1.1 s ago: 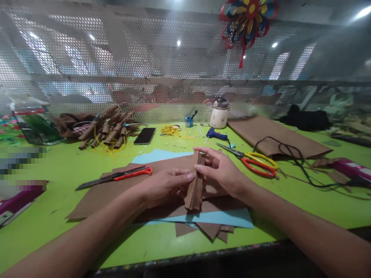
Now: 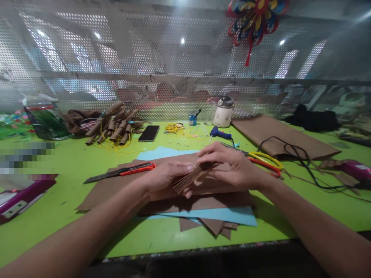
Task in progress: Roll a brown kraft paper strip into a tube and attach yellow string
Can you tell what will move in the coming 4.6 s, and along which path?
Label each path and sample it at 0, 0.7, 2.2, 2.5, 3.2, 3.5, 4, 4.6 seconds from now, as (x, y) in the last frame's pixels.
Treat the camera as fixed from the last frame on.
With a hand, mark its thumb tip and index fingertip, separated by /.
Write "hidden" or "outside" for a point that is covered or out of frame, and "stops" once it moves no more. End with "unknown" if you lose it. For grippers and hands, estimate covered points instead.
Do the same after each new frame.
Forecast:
folded brown kraft paper strip: (192, 176) (194, 168) (197, 173) (195, 182) (198, 183) stops
left hand: (197, 169)/(203, 176) (198, 174)/(196, 175) (189, 154)/(187, 148) (195, 185)/(191, 192) (189, 184)/(188, 188) (192, 184)/(191, 186) (193, 183)/(190, 186) (185, 186)/(187, 190)
right hand: (212, 172)/(198, 163) (202, 172)/(202, 174) (203, 178)/(200, 180) (198, 186)/(197, 187) (205, 185)/(202, 184) (204, 183)/(203, 185) (205, 183)/(204, 185) (216, 185)/(212, 188)

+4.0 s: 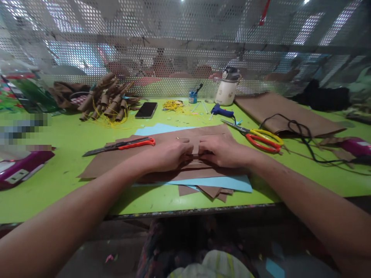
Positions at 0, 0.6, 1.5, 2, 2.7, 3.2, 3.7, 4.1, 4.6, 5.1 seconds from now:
folded brown kraft paper strip: (195, 157) (197, 157) (196, 157) (195, 158) (195, 159) (196, 158) (198, 158) (194, 140) (195, 143) (199, 141)
left hand: (190, 156)/(187, 160) (182, 159)/(184, 163) (183, 159)/(182, 162) (188, 157)/(185, 160) (186, 162)/(186, 162) (182, 165)/(186, 163) (185, 160)/(184, 162) (187, 149)/(183, 152) (197, 146)/(195, 151) (209, 147)/(204, 155)
right hand: (202, 156)/(201, 158) (212, 158)/(209, 161) (213, 159)/(208, 161) (200, 158)/(203, 158) (206, 159)/(206, 160) (215, 161)/(209, 162) (216, 152)/(208, 153) (208, 149)/(197, 122) (208, 134)/(207, 131) (203, 137)/(202, 134)

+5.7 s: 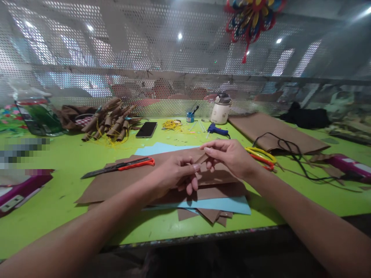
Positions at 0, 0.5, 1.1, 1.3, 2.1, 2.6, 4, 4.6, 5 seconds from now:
folded brown kraft paper strip: (199, 161) (200, 162) (201, 162) (200, 164) (200, 162) (200, 162) (194, 159) (195, 166) (194, 171)
left hand: (204, 166)/(202, 172) (202, 167)/(205, 171) (204, 166)/(208, 171) (204, 170)/(211, 167) (201, 166)/(200, 170) (197, 166)/(199, 171) (190, 162)/(195, 160) (192, 169)/(194, 167) (193, 173)/(193, 178)
right hand: (205, 152)/(200, 151) (208, 147)/(200, 146) (200, 160)/(198, 149) (205, 157)/(203, 153) (207, 157)/(204, 152) (210, 159)/(206, 158) (204, 170)/(202, 172) (199, 172)/(198, 176) (199, 175)/(203, 179)

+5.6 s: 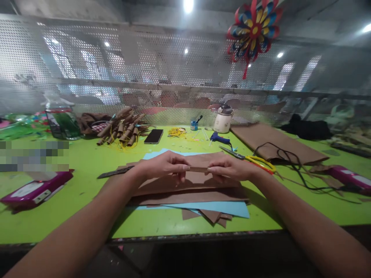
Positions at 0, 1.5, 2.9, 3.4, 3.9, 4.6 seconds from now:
folded brown kraft paper strip: (198, 169) (190, 156) (188, 158) (189, 158) stops
scissors with red and yellow handles: (251, 161) (251, 161) hidden (212, 159) (206, 167) (206, 168)
left hand: (191, 171)/(192, 174) (186, 148)/(188, 150) (185, 148)/(184, 150) (185, 149)/(186, 150) stops
right hand: (209, 172)/(212, 181) (199, 170)/(198, 174) unknown

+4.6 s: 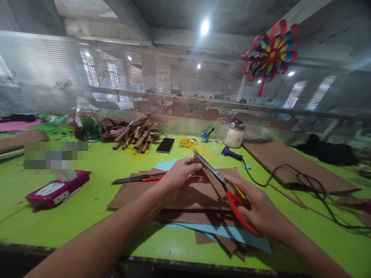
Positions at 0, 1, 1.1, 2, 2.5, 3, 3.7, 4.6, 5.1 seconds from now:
folded brown kraft paper strip: (209, 176) (203, 169) (203, 169) (201, 168) (204, 164) (207, 164) (206, 167) (212, 176) (214, 176)
scissors with red and yellow handles: (227, 187) (238, 187) (238, 191) (241, 199) stops
left hand: (206, 166)/(206, 166) (202, 161)/(201, 161) (202, 160)/(201, 160) (201, 159)/(201, 161) (201, 158)/(204, 155) (198, 153)/(203, 156) (211, 170)/(214, 174) (218, 183)/(218, 186) (215, 176)/(218, 188)
right hand: (242, 205)/(223, 178) (250, 196)/(237, 180) (249, 200)/(236, 185) (203, 183)/(209, 193) (210, 181)/(210, 184) (214, 175)/(216, 177) (204, 187)/(207, 191) (218, 172)/(214, 165) (220, 171)/(216, 160)

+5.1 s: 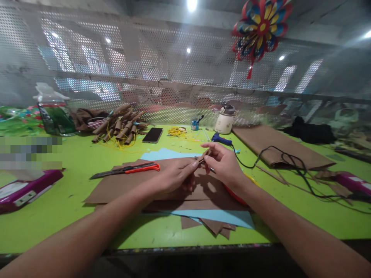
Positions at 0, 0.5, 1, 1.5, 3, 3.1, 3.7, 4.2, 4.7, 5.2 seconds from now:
folded brown kraft paper strip: (198, 163) (198, 165) (197, 160) (195, 162) (162, 145) (164, 147) (178, 159) (177, 159) (176, 159) (174, 159)
piece of yellow string: hidden hidden hidden hidden (187, 127) (185, 131) (191, 142) (183, 153) (181, 160) (174, 165)
left hand: (199, 163)/(203, 175) (200, 168)/(207, 167) (200, 165)/(202, 171) (200, 167)/(199, 179) (166, 147)/(168, 148) (169, 150)/(170, 149) (181, 161)/(184, 160) (182, 160)/(185, 159) (181, 160)/(184, 159) (178, 158)/(179, 156)
right hand: (205, 158)/(202, 147) (206, 157)/(202, 146) (201, 163)/(195, 149) (199, 164)/(196, 147) (186, 124)/(186, 127) (184, 129)/(186, 132) (191, 139)/(192, 143) (184, 152)/(185, 156) (183, 158)/(184, 161) (178, 173)/(178, 179)

